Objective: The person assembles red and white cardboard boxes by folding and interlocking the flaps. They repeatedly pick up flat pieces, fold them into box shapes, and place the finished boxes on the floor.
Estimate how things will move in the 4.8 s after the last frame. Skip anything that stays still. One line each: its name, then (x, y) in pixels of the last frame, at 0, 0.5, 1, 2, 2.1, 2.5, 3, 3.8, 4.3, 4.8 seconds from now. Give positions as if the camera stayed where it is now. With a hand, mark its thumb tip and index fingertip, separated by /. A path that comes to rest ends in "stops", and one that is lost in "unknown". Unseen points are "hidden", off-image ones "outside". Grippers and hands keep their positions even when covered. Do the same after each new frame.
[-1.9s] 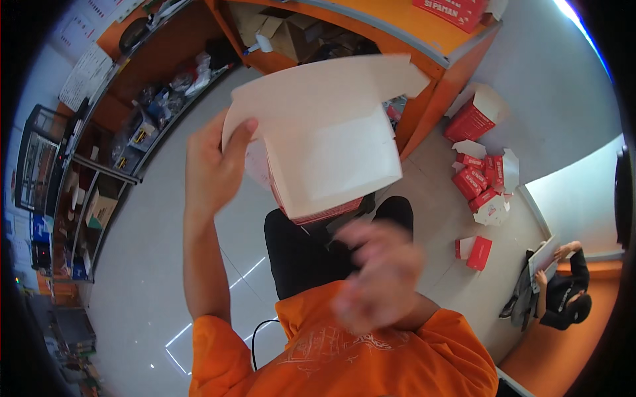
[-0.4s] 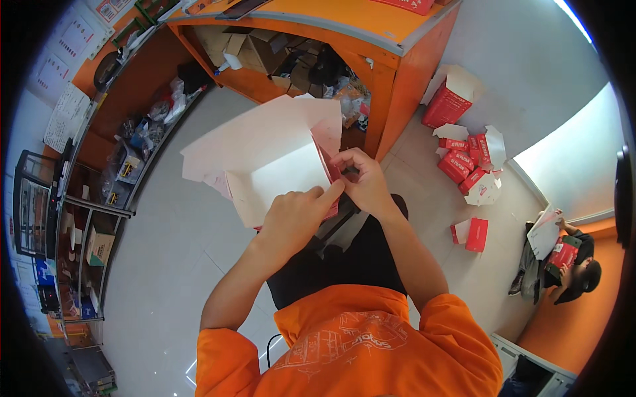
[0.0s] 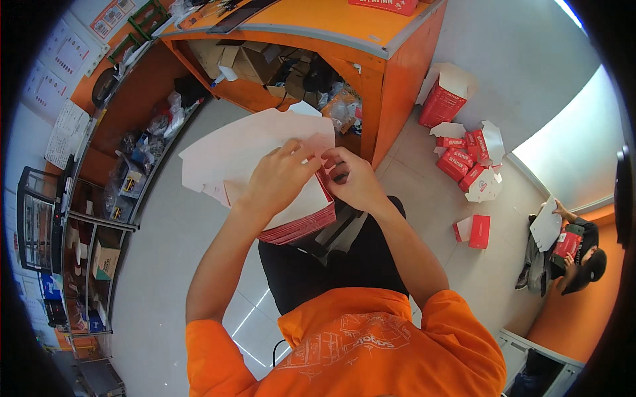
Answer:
stack of nested red and white boxes: (290, 210) (287, 209) (294, 205) (224, 227) (226, 235) (318, 171) (304, 186) (267, 225) (267, 225) (277, 193)
red and white cardboard box: (278, 184) (283, 185) (287, 181) (296, 167) (297, 165) (302, 156) hidden hidden hidden hidden
red and white cardboard box: (462, 229) (462, 229) (462, 229) (465, 224) (455, 218) (439, 164) (242, 165) (261, 178) (266, 176) (274, 182)
left hand: (303, 171)/(314, 166) (290, 174)/(291, 165) (231, 189)/(226, 182) (177, 201)/(170, 199) (172, 216)/(166, 212) (346, 240)/(317, 179) (222, 177)/(191, 168) (225, 186)/(225, 196) (318, 198)/(324, 166) (323, 211)/(324, 198)
right hand: (326, 179)/(325, 158) (323, 168)/(323, 160) (327, 171)/(331, 162) (464, 226)/(461, 231) (465, 229)/(461, 227) (449, 213)/(445, 195) (253, 287)/(237, 260) (315, 191)/(321, 144) (337, 189)/(320, 153) (332, 191)/(328, 167)

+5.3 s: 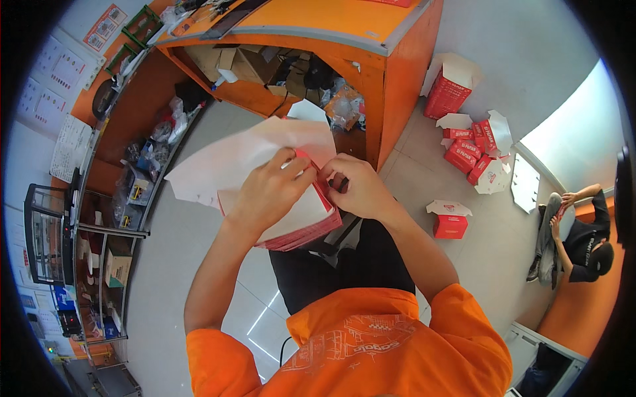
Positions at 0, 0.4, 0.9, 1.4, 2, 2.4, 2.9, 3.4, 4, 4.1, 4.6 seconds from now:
stack of nested red and white boxes: (293, 220) (293, 224) (288, 222) (281, 224) (290, 211) (235, 239) (226, 240) (289, 199) (286, 233) stops
red and white cardboard box: (278, 191) (279, 198) (279, 198) (280, 202) (277, 199) (193, 227) (169, 199) (267, 186) (262, 191) stops
red and white cardboard box: (449, 220) (449, 220) (449, 220) (449, 220) (449, 220) (449, 220) (451, 218) (479, 183) (388, 123) (309, 154) (277, 152)
left hand: (297, 183)/(306, 174) (297, 189)/(307, 181) (303, 189)/(311, 183) (239, 207)/(233, 191) (230, 216)/(217, 203) (185, 251)/(175, 249) (184, 235)/(172, 236) (235, 236)/(216, 217) (250, 210)/(255, 182) (242, 198)/(252, 180) (236, 182)/(238, 185)
right hand: (329, 192)/(325, 178) (320, 175)/(323, 169) (323, 175)/(325, 169) (331, 181)/(337, 182) (360, 185)/(357, 184) (421, 227)/(419, 225) (427, 214)/(432, 217) (490, 214)/(494, 206) (488, 62)/(499, 38) (400, 51)/(401, 33) (334, 86)/(326, 78)

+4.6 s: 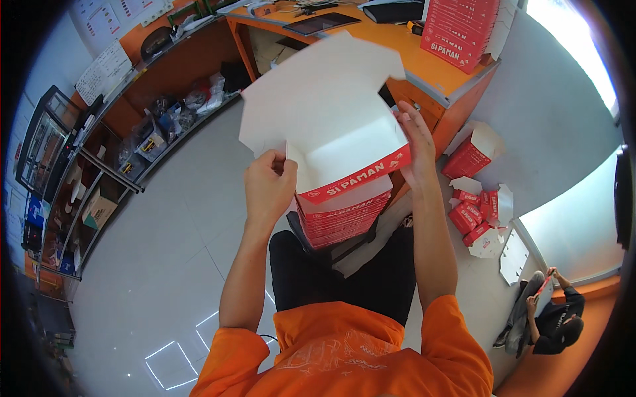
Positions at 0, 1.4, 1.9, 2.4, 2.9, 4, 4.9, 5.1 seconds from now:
stack of nested red and white boxes: (341, 213) (364, 216) (348, 201) (350, 214) (338, 207) (314, 188) (265, 211) (260, 218)
red and white cardboard box: (343, 149) (339, 173) (349, 189) (351, 195) (347, 187) (314, 158) (241, 159) (226, 160)
red and white cardboard box: (483, 240) (483, 240) (483, 240) (483, 240) (483, 240) (483, 240) (489, 234) (489, 223)
left hand: (289, 162)/(287, 166) (344, 222)/(366, 208) (354, 247)/(377, 234) (357, 209)/(365, 203) (296, 179)/(294, 167) (225, 212)/(217, 198) (252, 195)/(231, 199) (222, 210)/(221, 216)
right hand: (402, 116)/(395, 107) (367, 214)/(378, 177) (373, 223)/(376, 196) (374, 205)/(379, 192) (378, 208)/(382, 199) (364, 198)/(365, 173) (477, 256)/(476, 258) (484, 241)/(486, 240)

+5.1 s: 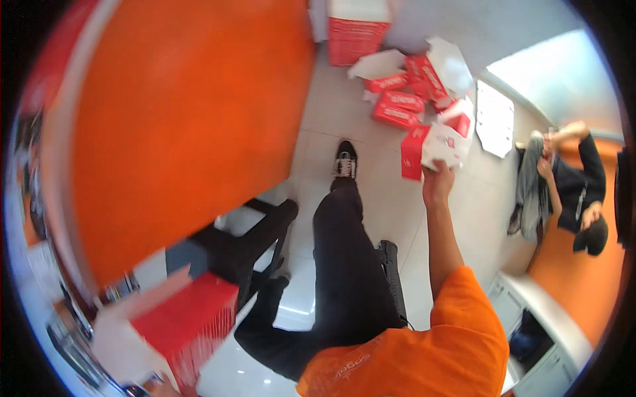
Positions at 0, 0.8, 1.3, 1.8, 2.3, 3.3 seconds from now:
stack of nested red and white boxes: (179, 328) outside outside outside outside (187, 396)
red and white cardboard box: (129, 347) outside outside outside hidden hidden
red and white cardboard box: (429, 151) outside (165, 395) (137, 329) (149, 365) (159, 370)
left hand: (159, 369)/(163, 354) outside outside/(134, 386) (138, 337)/(135, 329) (168, 365)/(146, 358) (156, 352)/(151, 345)
right hand: (436, 160)/(441, 152) outside outside/(114, 367) (111, 315)/(101, 297) (172, 319)/(131, 305) (187, 330)/(162, 317)

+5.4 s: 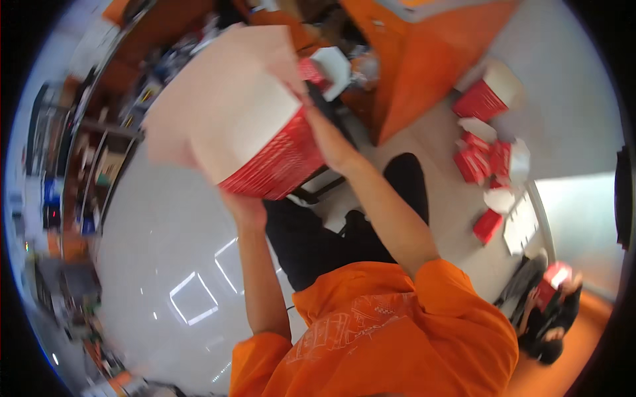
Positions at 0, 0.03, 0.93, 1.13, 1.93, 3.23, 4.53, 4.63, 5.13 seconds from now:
stack of nested red and white boxes: (263, 149) (261, 147) (252, 151) (253, 150) (175, 169) (280, 163) (280, 163) (280, 163) (275, 161)
red and white cardboard box: (243, 124) (237, 120) (209, 121) (214, 119) (122, 131) (175, 156) hidden hidden hidden
red and white cardboard box: (510, 161) (510, 161) (510, 161) (510, 161) (510, 161) (289, 75) (236, 107) (236, 108) (230, 127)
left hand: (221, 168)/(228, 153) (220, 171)/(223, 155) (201, 177)/(223, 150) (201, 174)/(220, 157) (221, 247)/(219, 249) (265, 161)/(255, 156) (283, 119)/(290, 100) (283, 121)/(290, 104) (277, 140)/(293, 122)
right hand: (302, 96)/(278, 94) (298, 98)/(276, 92) (281, 115)/(262, 104) (299, 102)/(269, 101) (449, 165)/(454, 162) (338, 120)/(320, 114) (298, 102)/(294, 87) (297, 102)/(294, 88) (292, 114)/(285, 94)

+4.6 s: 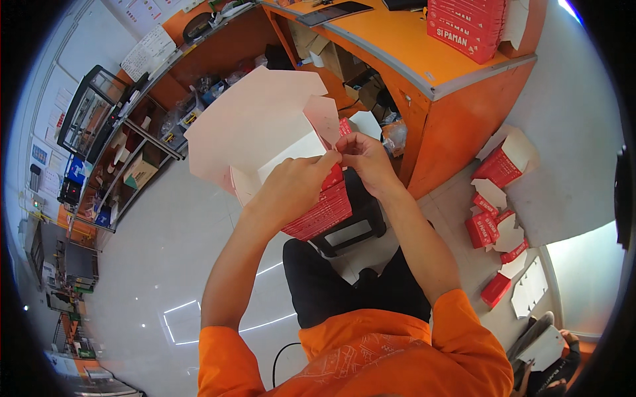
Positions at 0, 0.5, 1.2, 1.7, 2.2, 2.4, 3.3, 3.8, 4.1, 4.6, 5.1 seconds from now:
stack of nested red and white boxes: (316, 208) (310, 207) (301, 204) (300, 209) (295, 212) (301, 202) (264, 201) (241, 190) (253, 201) (261, 226) (261, 226)
red and white cardboard box: (278, 154) (278, 168) (281, 176) (288, 175) (282, 174) (291, 163) hidden hidden (211, 153) (239, 179) (239, 179)
red and white cardboard box: (496, 289) (496, 289) (496, 289) (496, 289) (496, 289) (496, 289) (496, 289) (488, 283) (487, 242) (337, 142) (291, 137)
left hand: (324, 174)/(332, 161) (316, 189)/(332, 176) (306, 164)/(313, 160) (290, 159)/(291, 145) (241, 179)/(236, 168) (243, 170)/(236, 158) (270, 208)/(261, 210) (251, 201)/(240, 198) (204, 190)/(194, 183) (309, 200)/(281, 141) (242, 149)/(246, 144)
right hand: (336, 160)/(335, 147) (330, 169)/(327, 151) (322, 157)/(323, 152) (325, 159)/(322, 140) (323, 158)/(316, 138) (324, 157)/(319, 135) (486, 316)/(474, 324) (491, 289)/(490, 292) (492, 252)/(491, 254) (318, 192)/(310, 167) (340, 136)/(342, 111)

